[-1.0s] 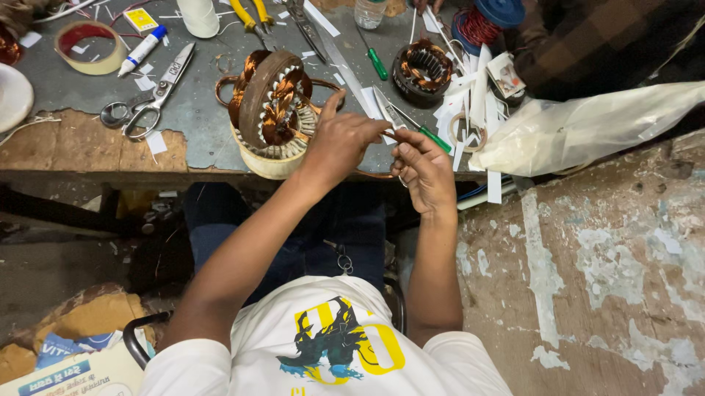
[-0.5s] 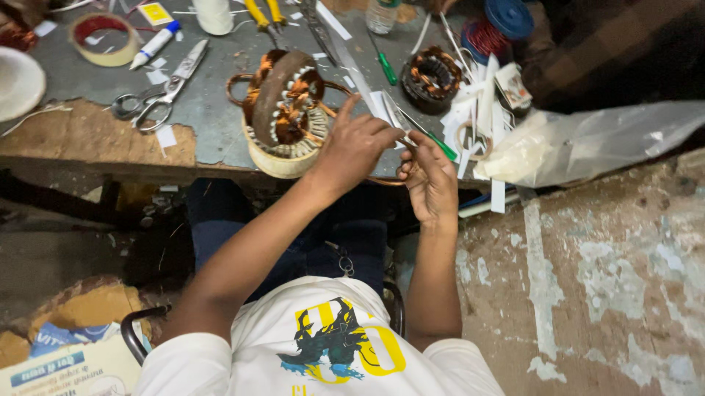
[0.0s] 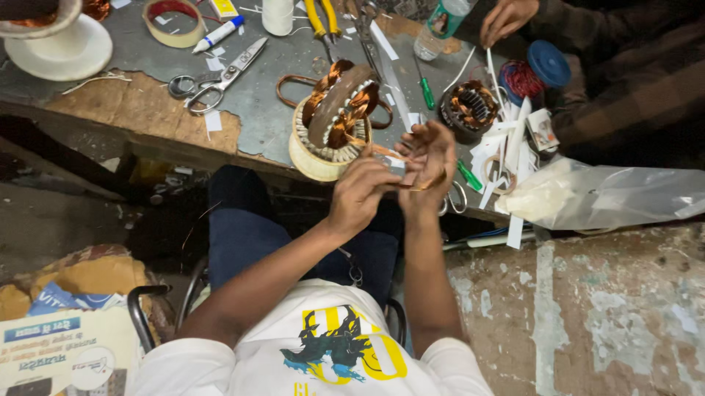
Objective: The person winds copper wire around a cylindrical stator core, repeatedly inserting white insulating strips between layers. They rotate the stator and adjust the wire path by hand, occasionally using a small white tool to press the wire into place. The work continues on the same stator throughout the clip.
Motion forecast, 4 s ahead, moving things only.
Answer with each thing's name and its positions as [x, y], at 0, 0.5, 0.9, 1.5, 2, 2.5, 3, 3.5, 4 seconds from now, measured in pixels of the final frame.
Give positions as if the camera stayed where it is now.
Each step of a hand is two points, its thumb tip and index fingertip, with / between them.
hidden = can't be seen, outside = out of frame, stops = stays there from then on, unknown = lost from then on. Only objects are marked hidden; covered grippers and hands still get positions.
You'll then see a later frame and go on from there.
loose copper wire coil loop: [405, 165] [370, 149] [377, 133] [371, 128] [371, 129] [370, 130] [371, 130] [378, 128] [382, 143]
small white insulating paper piece: hidden hidden hidden hidden [425, 156] [425, 156] [425, 156] [413, 159] [403, 162]
left hand: [391, 181]/[394, 175] [357, 165]/[358, 155] [327, 96]/[332, 91] [330, 109]/[331, 99] [324, 116]/[334, 96] [327, 115]/[345, 86] [330, 121]/[334, 97] [311, 110]/[324, 90] [300, 108]/[307, 86]
right hand: [445, 135]/[431, 121] [363, 145]/[363, 133] [363, 135]/[366, 133] [365, 133]/[371, 119] [368, 132]/[370, 120] [367, 134]/[371, 128] [367, 141]/[367, 132] [366, 145]/[366, 129] [384, 183]/[396, 160]

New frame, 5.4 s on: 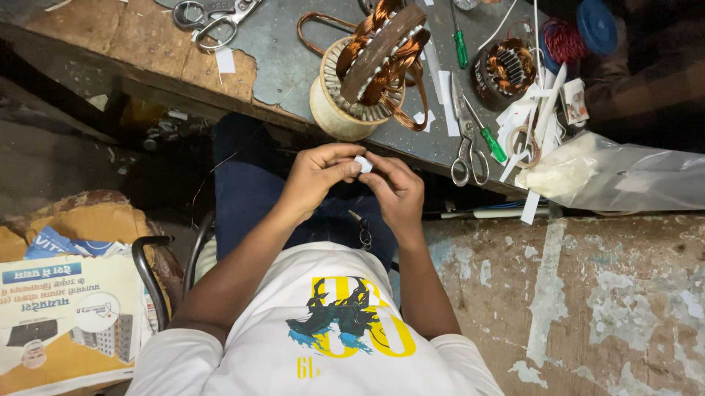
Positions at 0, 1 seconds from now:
left hand: [356, 166]/[363, 150] [345, 61]/[356, 40]
right hand: [364, 177]/[370, 156] [391, 106]/[398, 98]

